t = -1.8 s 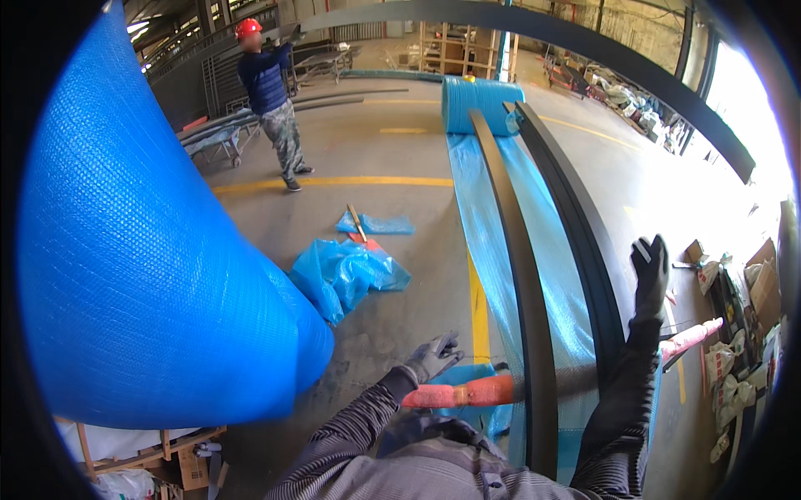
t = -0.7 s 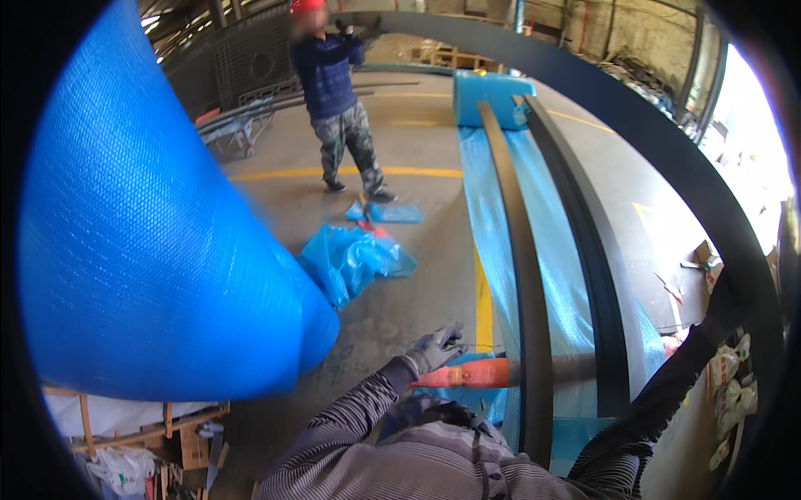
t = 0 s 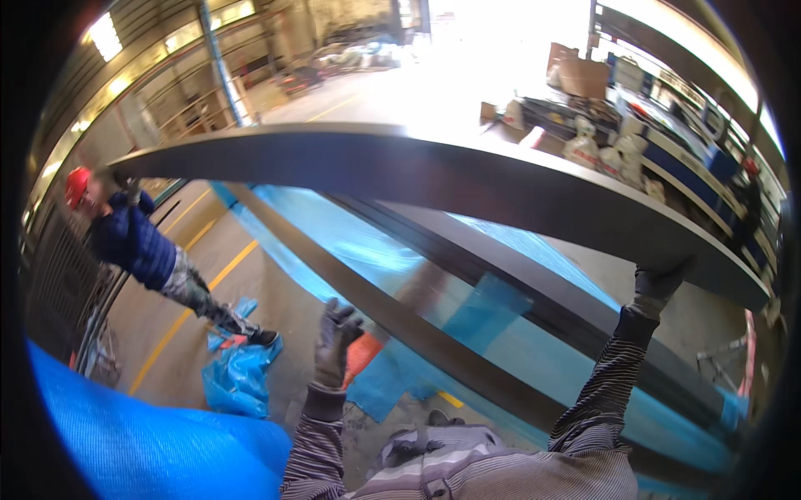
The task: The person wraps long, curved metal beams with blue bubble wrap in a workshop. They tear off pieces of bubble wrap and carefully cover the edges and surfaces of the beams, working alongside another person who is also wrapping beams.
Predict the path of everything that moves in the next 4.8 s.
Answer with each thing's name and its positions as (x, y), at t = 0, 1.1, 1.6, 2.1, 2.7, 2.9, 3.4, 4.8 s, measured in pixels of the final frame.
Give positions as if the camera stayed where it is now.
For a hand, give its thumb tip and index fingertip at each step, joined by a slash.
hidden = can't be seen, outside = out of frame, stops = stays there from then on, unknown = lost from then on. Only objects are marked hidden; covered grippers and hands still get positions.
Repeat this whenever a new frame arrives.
long dark gray metal beam: (438, 172) outside hidden hidden hidden hidden hidden hidden
left hand: (345, 323)/(337, 302) outside/(561, 484) unknown

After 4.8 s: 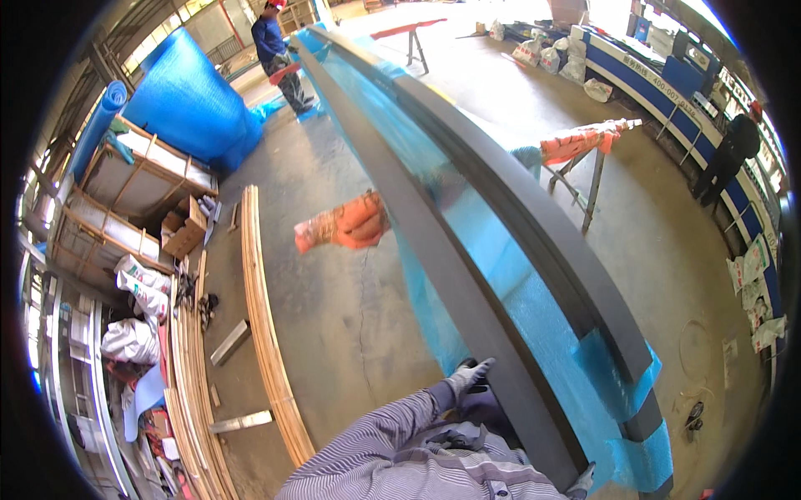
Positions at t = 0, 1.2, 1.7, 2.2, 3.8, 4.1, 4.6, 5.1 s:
long dark gray metal beam: (419, 225) (444, 304) (424, 304) (439, 290) stops
long dark gray metal beam: (451, 244) (504, 312) (514, 297) (507, 284) (506, 279) (527, 304) (524, 296) (532, 301)
left hand: (490, 358)/(491, 364) (514, 436)/(502, 433) (484, 439)/(480, 443) (516, 427)/(508, 431) (568, 386)/(549, 373) (575, 392)/(551, 375) (590, 392)/(566, 369) (592, 422)/(590, 393)
right hand: (595, 459)/(586, 468) (595, 442)/(585, 438) (606, 429)/(596, 428) (605, 429)/(596, 428) (608, 473)/(610, 468) (612, 495)/(612, 484) (616, 465)/(614, 459) (624, 452)/(611, 456)

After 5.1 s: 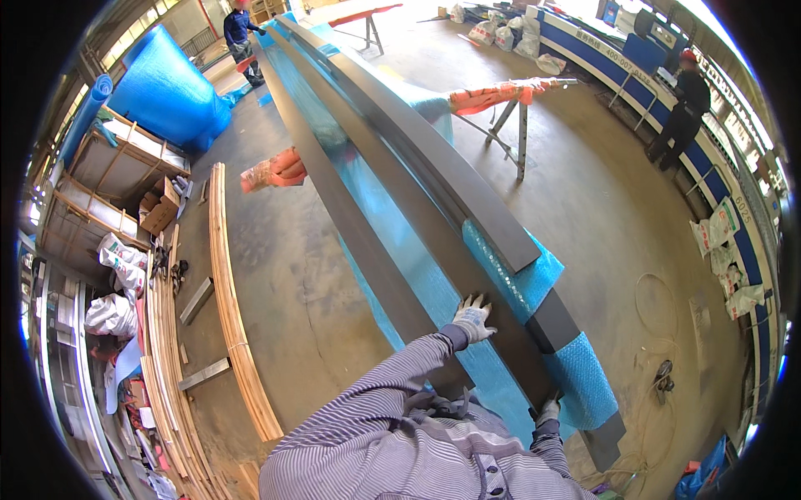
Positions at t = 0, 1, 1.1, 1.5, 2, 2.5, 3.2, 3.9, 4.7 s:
long dark gray metal beam: (413, 206) (424, 210) (423, 210) (420, 208) (421, 203) (424, 220) (422, 115) stops
left hand: (495, 331)/(490, 300) (493, 330)/(479, 306) (493, 330)/(479, 307) (496, 328)/(482, 307) (448, 314)/(438, 296) (367, 333)/(362, 328) (382, 323)/(375, 312) (490, 338)/(486, 339) (482, 364)/(484, 363)
right hand: (560, 387)/(549, 395) (551, 394)/(542, 390) (551, 394)/(541, 390) (555, 390)/(546, 387) (555, 393)/(549, 389) (539, 401)/(529, 397) (558, 419)/(560, 421) (541, 412)/(541, 411) (474, 420)/(472, 424)

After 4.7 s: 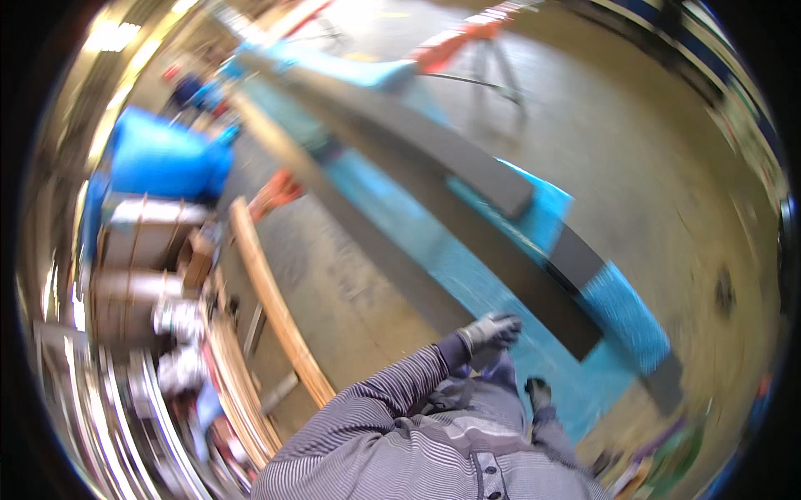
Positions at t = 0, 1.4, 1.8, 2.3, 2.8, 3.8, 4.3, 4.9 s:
tapered strip of blue bubble wrap: hidden hidden (217, 244) (217, 244) (217, 244) (217, 244) (217, 244) (209, 230)
left hand: (510, 323)/(515, 320) (323, 362)/(327, 365) (308, 365)/(315, 372) (253, 285)/(254, 292) (234, 251)/(238, 258) (204, 245)/(205, 251) (220, 261)/(220, 263) (220, 234)/(222, 236)
right hand: (527, 379)/(528, 383) (400, 298)/(409, 301) (278, 214)/(282, 205) (281, 212)/(284, 199) (300, 190)/(307, 186) (230, 185)/(234, 186) (243, 213)/(244, 216) (238, 221)/(241, 222)

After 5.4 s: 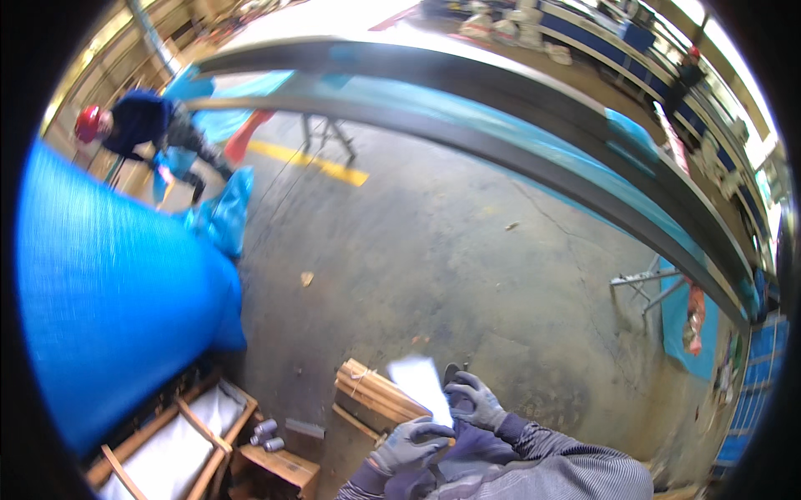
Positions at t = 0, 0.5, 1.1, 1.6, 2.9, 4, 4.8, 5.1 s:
long dark gray metal beam: (513, 104) (513, 104) (513, 104) (522, 131) (518, 98) (518, 98) (522, 117) (521, 110)
tapered strip of blue bubble wrap: (423, 387) (559, 282) (671, 167) (640, 103) (556, 77) (558, 83) (561, 78) (570, 70)
left hand: (447, 442)/(453, 431) (585, 282)/(592, 273) (547, 146)/(531, 155) (550, 137)/(545, 144) (559, 120)/(544, 99) (537, 95)/(515, 83) (542, 139)/(532, 146) (543, 140)/(536, 150)
right hand: (453, 414)/(455, 382) (542, 296)/(538, 280) (681, 205)/(681, 204) (642, 126)/(640, 122) (555, 95)/(557, 95) (560, 108)/(559, 92) (564, 104)/(564, 81) (589, 111)/(598, 99)

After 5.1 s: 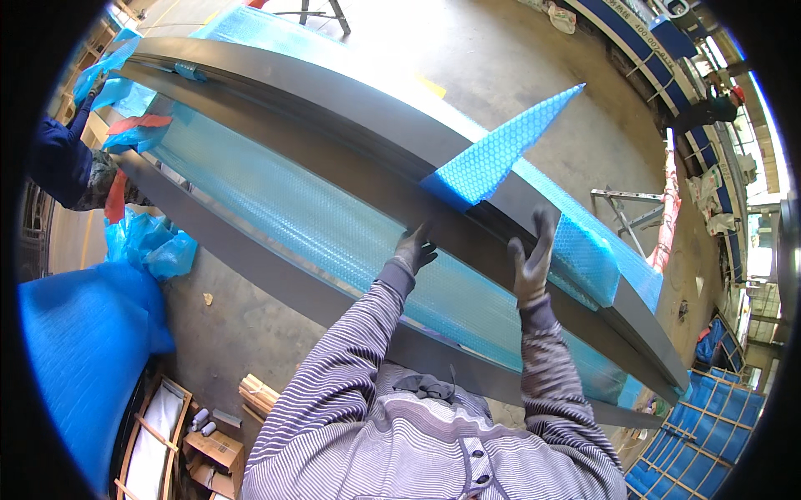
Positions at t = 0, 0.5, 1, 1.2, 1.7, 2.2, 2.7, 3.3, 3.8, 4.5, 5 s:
tapered strip of blue bubble wrap: (494, 156) (494, 156) (404, 247) (408, 241) (426, 217) (424, 217) (424, 217) (424, 217) (424, 217) hidden hidden
left hand: (431, 227)/(424, 227) (392, 272)/(390, 270) (351, 326)/(352, 317) (381, 265)/(387, 271) (387, 210)/(412, 207) (363, 223)/(371, 229) (338, 280)/(336, 273) (327, 388)/(321, 385) (289, 360)/(292, 365) (264, 374)/(272, 377) (221, 365)/(231, 366)
right hand: (503, 242)/(542, 210) (501, 250)/(526, 223) (388, 259)/(391, 237) (393, 266)/(394, 243) (427, 275)/(426, 262) (470, 326)/(470, 321) (474, 324)/(473, 315) (464, 332)/(464, 323) (363, 298)/(361, 283) (202, 262)/(207, 251) (129, 208)/(131, 201)

